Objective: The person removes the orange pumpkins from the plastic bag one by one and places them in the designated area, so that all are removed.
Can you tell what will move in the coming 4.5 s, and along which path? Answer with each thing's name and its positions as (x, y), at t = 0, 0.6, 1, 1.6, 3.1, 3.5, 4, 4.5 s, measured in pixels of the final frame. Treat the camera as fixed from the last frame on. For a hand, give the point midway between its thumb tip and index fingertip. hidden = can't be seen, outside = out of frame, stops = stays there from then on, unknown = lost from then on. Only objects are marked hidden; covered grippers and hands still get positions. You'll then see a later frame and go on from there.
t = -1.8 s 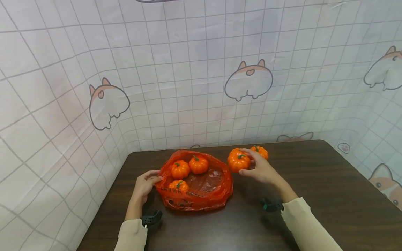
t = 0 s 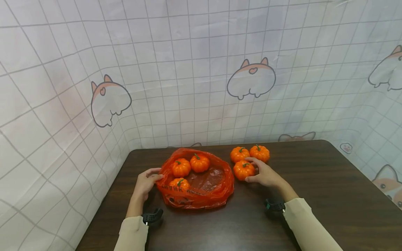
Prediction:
right hand: (243, 167) (243, 167) (243, 167) (243, 166) (235, 156) (222, 164) (204, 179) (193, 176)

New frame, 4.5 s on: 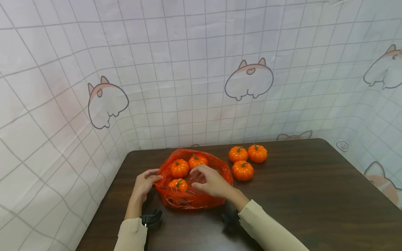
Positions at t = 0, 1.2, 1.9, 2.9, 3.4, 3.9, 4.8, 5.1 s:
small orange pumpkin: (178, 187) (178, 187) (181, 185) (193, 180) (201, 179) (209, 174) (229, 157) (234, 155)
right hand: (191, 178) (181, 183) (184, 182) (195, 176) (203, 176) (210, 171) (231, 155) (235, 153)

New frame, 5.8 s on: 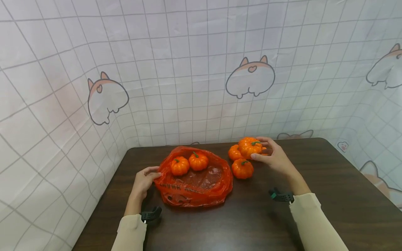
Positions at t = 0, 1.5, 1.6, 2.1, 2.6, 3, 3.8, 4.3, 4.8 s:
small orange pumpkin: (251, 148) (261, 159) (262, 160) (263, 165) stops
right hand: (251, 145) (262, 157) (262, 157) (262, 162) (262, 162) (261, 162) (262, 161) (265, 155) (255, 150)

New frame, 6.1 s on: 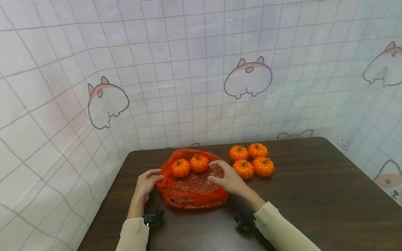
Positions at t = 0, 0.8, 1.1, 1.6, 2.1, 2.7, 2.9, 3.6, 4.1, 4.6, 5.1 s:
small orange pumpkin: (199, 163) (199, 163) (199, 163) (200, 165) (200, 168) (200, 170) (201, 170) (205, 169) (211, 171) (221, 173) (230, 175)
right hand: (208, 169) (198, 161) (198, 161) (200, 163) (201, 165) (200, 166) (200, 166) (204, 166) (211, 168) (221, 169) (230, 172)

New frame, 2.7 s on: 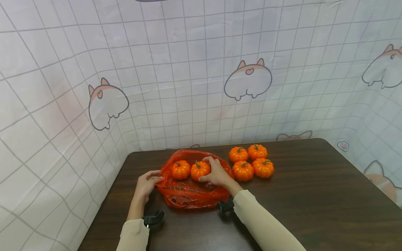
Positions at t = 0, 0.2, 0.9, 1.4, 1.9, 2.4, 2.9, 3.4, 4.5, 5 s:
small orange pumpkin: (200, 171) (201, 171) (205, 171) (211, 172) (221, 174) (230, 176) (238, 174) (243, 176) (246, 184) (246, 187)
right hand: (200, 168) (200, 167) (204, 168) (211, 169) (221, 171) (230, 173) (238, 171) (244, 173) (247, 180) (247, 183)

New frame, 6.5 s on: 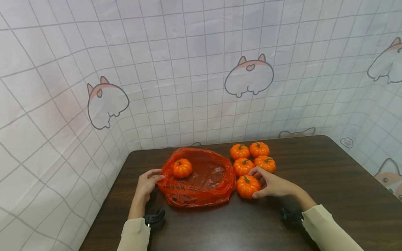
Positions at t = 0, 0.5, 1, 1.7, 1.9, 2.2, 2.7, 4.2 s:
right hand: (249, 182) (249, 182) (252, 178) (239, 173) (230, 178) (218, 183) (203, 169) (185, 164)

